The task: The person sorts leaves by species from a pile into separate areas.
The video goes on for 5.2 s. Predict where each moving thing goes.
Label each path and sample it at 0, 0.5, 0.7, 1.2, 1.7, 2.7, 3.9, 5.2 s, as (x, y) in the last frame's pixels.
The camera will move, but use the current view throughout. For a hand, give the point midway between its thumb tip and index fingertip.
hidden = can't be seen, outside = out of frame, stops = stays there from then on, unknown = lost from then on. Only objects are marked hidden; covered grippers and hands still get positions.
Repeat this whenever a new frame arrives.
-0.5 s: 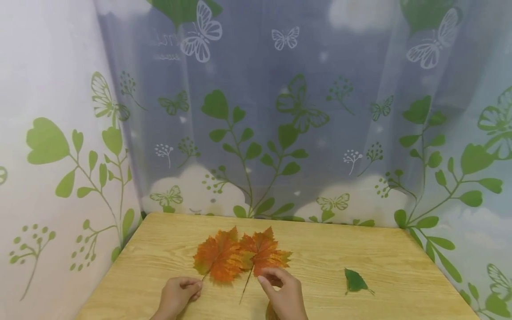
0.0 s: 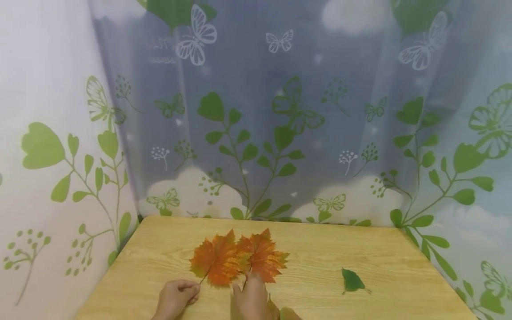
right hand: (239, 272) (240, 280) (242, 282) (244, 286) (248, 287) (241, 284) (264, 263) (270, 262)

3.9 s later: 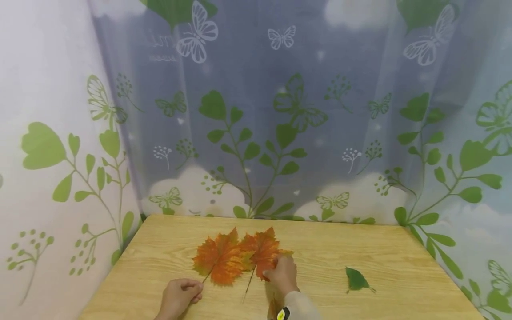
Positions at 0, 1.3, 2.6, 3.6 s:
orange maple leaf: (221, 259) (220, 259) (231, 254) hidden
left hand: (204, 280) (204, 281) (226, 281) unknown

